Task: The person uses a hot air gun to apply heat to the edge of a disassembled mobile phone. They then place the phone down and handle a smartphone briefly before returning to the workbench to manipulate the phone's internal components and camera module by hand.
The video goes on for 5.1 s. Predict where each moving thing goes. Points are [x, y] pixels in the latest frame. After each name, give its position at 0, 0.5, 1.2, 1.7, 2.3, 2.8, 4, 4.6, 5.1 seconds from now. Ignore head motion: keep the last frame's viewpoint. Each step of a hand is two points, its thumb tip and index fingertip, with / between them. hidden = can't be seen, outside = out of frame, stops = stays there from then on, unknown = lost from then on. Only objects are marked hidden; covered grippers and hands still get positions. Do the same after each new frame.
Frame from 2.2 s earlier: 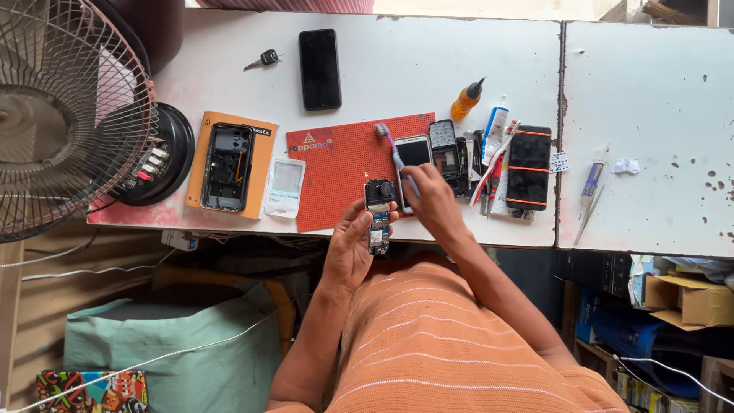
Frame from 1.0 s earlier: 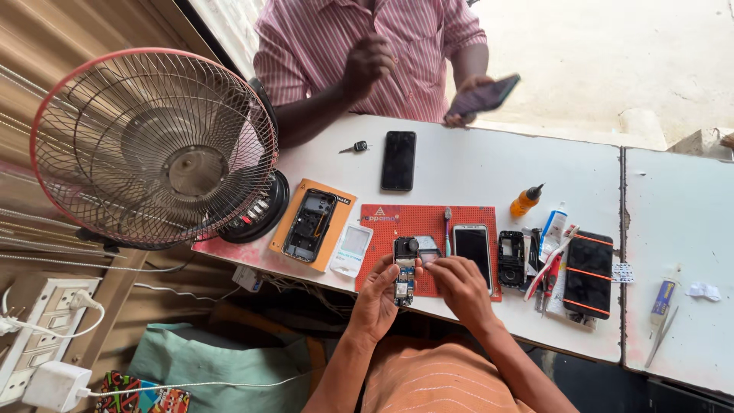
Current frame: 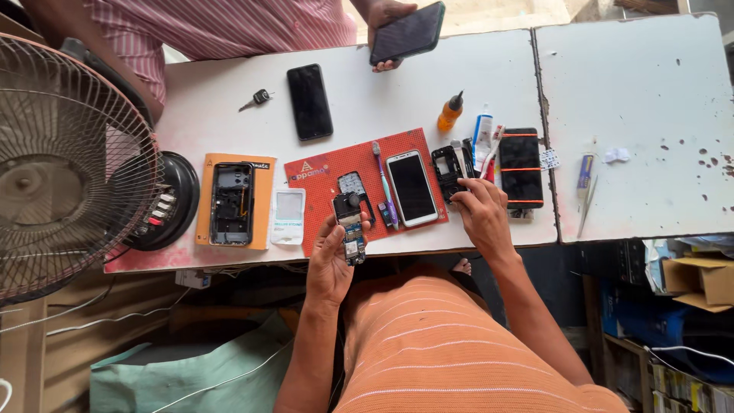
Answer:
phone circuit board with screen and speaker: [351, 229] [358, 230] [363, 226] [411, 236] [423, 238] [413, 226] [415, 222] [424, 217] [420, 213]
black phone back housing: [447, 173] [449, 170] [481, 260] [471, 232] [463, 222] [462, 274] [469, 213] [429, 204] [421, 205]
left hand: [340, 228]/[345, 213] [347, 226]/[352, 210] [350, 221]/[364, 206] [398, 233]/[407, 214] [409, 232]/[416, 217] [398, 218]/[413, 205] [398, 218]/[417, 199] [415, 218]/[420, 202] [410, 214]/[425, 195]
right hand: [447, 199]/[448, 191] [452, 195]/[450, 183] [493, 226]/[481, 232] [448, 229]/[446, 214] [431, 220]/[438, 203] [462, 252]/[447, 226] [479, 208]/[472, 178] [423, 219]/[436, 178] [416, 213]/[425, 177]

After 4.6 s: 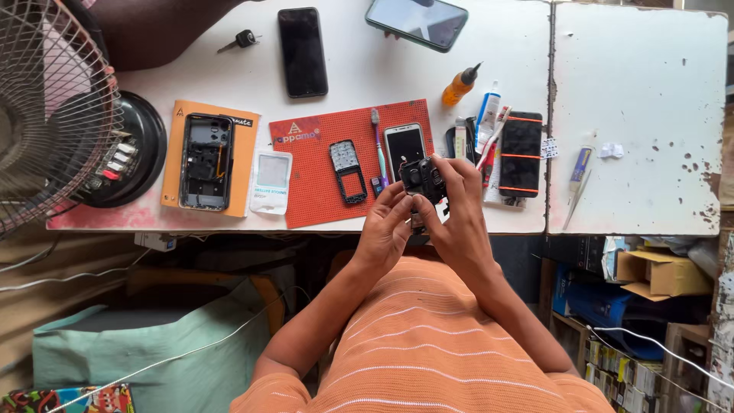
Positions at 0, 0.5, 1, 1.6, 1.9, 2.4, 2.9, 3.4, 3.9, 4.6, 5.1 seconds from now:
phone circuit board with screen and speaker: [415, 195] [412, 191] [432, 184] [426, 211] [434, 225] [430, 226] [432, 238] [434, 238] [431, 239] stops
black phone back housing: [432, 186] [421, 184] [443, 180] [428, 202] [437, 218] [432, 219] [439, 235] [439, 235] [429, 227] stops
left hand: [406, 196]/[412, 179] [400, 191]/[417, 172] [419, 206]/[408, 169] [400, 198]/[403, 181] [415, 223]/[415, 192] [427, 232]/[431, 199] [429, 257]/[438, 210] [429, 257]/[440, 209] [427, 235]/[439, 207] [426, 227]/[431, 211] [427, 224]/[431, 214]
right hand: [417, 198]/[436, 157] [409, 191]/[423, 154] [474, 165]/[432, 142] [458, 226]/[464, 183] [448, 249]/[468, 204] [431, 247]/[433, 218] [439, 260]/[446, 229] [436, 259]/[443, 230] [438, 239]/[444, 220] [432, 236]/[431, 222] [432, 233]/[434, 220]

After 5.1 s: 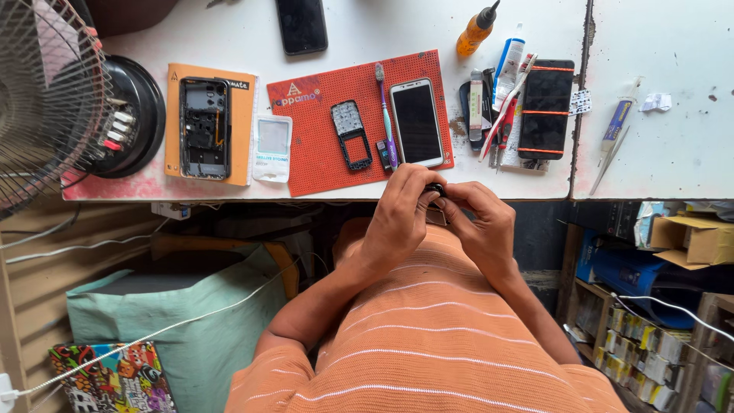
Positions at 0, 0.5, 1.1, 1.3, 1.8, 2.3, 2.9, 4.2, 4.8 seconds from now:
phone circuit board with screen and speaker: [435, 204] [436, 206] [439, 201] [436, 201] [440, 170] [416, 184] [411, 194] [421, 204] [420, 211]
black phone back housing: [435, 189] [437, 193] [443, 191] [440, 192] [436, 166] [418, 174] [415, 173] [428, 175] [433, 180]
left hand: [436, 191]/[439, 180] [433, 197]/[441, 185] [432, 188]/[437, 164] [428, 186]/[434, 168] [382, 158]/[407, 155] [415, 198]/[418, 161] [389, 173]/[416, 161] [410, 178]/[430, 161] [407, 181]/[434, 165]
right hand: [442, 200]/[444, 187] [441, 204]/[444, 192] [454, 191]/[459, 170] [445, 199]/[450, 175] [459, 187]/[467, 161] [440, 193]/[449, 166] [432, 190]/[443, 173] [445, 193]/[452, 176] [444, 182]/[452, 169]

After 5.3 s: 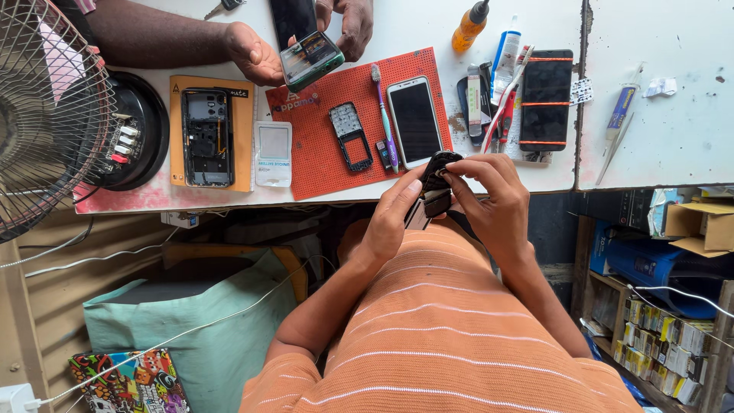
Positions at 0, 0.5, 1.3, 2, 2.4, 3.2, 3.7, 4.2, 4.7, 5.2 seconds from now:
phone circuit board with screen and speaker: [424, 210] [429, 209] [426, 218] [430, 224] [430, 227] [437, 223] [445, 222] [440, 227] stops
black phone back housing: [436, 179] [440, 178] [429, 185] [433, 189] [432, 193] [435, 190] [445, 189] [437, 198] stops
left hand: [415, 183]/[438, 163] [423, 186]/[441, 163] [430, 186]/[435, 169] [440, 195]/[438, 153] [447, 200]/[440, 162] [451, 195]/[445, 164] [463, 192]/[453, 164] [451, 194]/[444, 171] [446, 197]/[441, 165] [449, 200]/[447, 173]
right hand: [447, 177]/[452, 166] [447, 175]/[451, 163] [461, 170]/[456, 146] [447, 181]/[453, 167] [447, 182]/[452, 170] [452, 185]/[457, 170] [466, 182]/[472, 167] [475, 179]/[478, 169] [461, 199]/[462, 180] [455, 195]/[457, 181]

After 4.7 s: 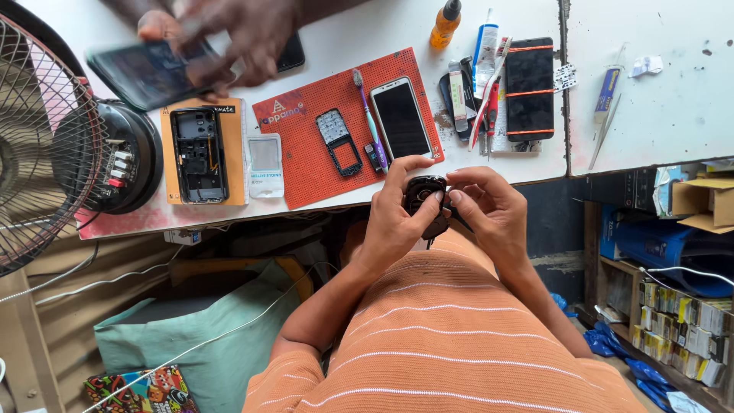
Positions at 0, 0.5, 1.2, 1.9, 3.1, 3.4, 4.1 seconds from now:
phone circuit board with screen and speaker: [434, 228] [436, 227] [437, 243] [430, 230] [432, 229] [433, 229] [439, 226]
black phone back housing: [425, 200] [427, 199] [429, 209] [431, 197] [440, 191] stops
left hand: [438, 195]/[430, 163] [441, 197]/[437, 170] [438, 207]/[433, 184] [436, 189]/[442, 170] [439, 193]/[440, 163] [441, 194]/[443, 163] [446, 195]/[447, 162]

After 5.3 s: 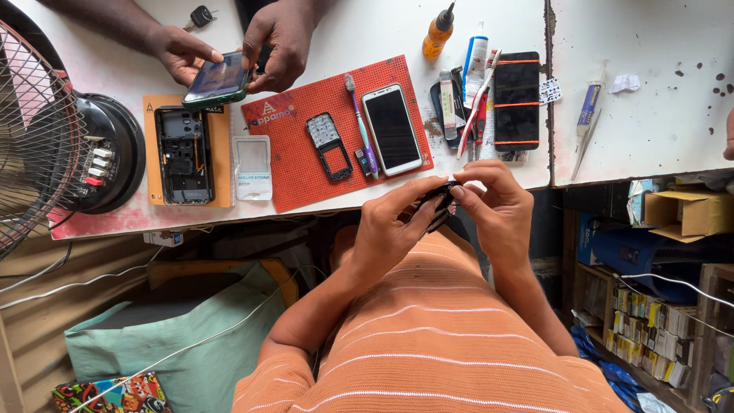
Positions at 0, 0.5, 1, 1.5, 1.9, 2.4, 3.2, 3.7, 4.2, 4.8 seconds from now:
phone circuit board with screen and speaker: [436, 221] [437, 220] [438, 222] [438, 224] [440, 223] [443, 221] [438, 230] [432, 236] [426, 236] [428, 229]
left hand: [438, 202]/[444, 177] [440, 202]/[446, 178] [439, 203]/[444, 177] [440, 203]/[445, 177] [441, 203]/[444, 177] [442, 204]/[445, 182] [440, 203]/[442, 176] [438, 202]/[437, 173] [428, 196]/[432, 165] [429, 188]/[435, 161]
right hand: [454, 191]/[460, 177] [454, 194]/[459, 178] [454, 195]/[460, 181] [454, 194]/[460, 181] [453, 197]/[461, 183] [455, 197]/[462, 184] [451, 195]/[458, 180] [449, 194]/[454, 180] [470, 188]/[468, 172] [458, 221]/[460, 208]

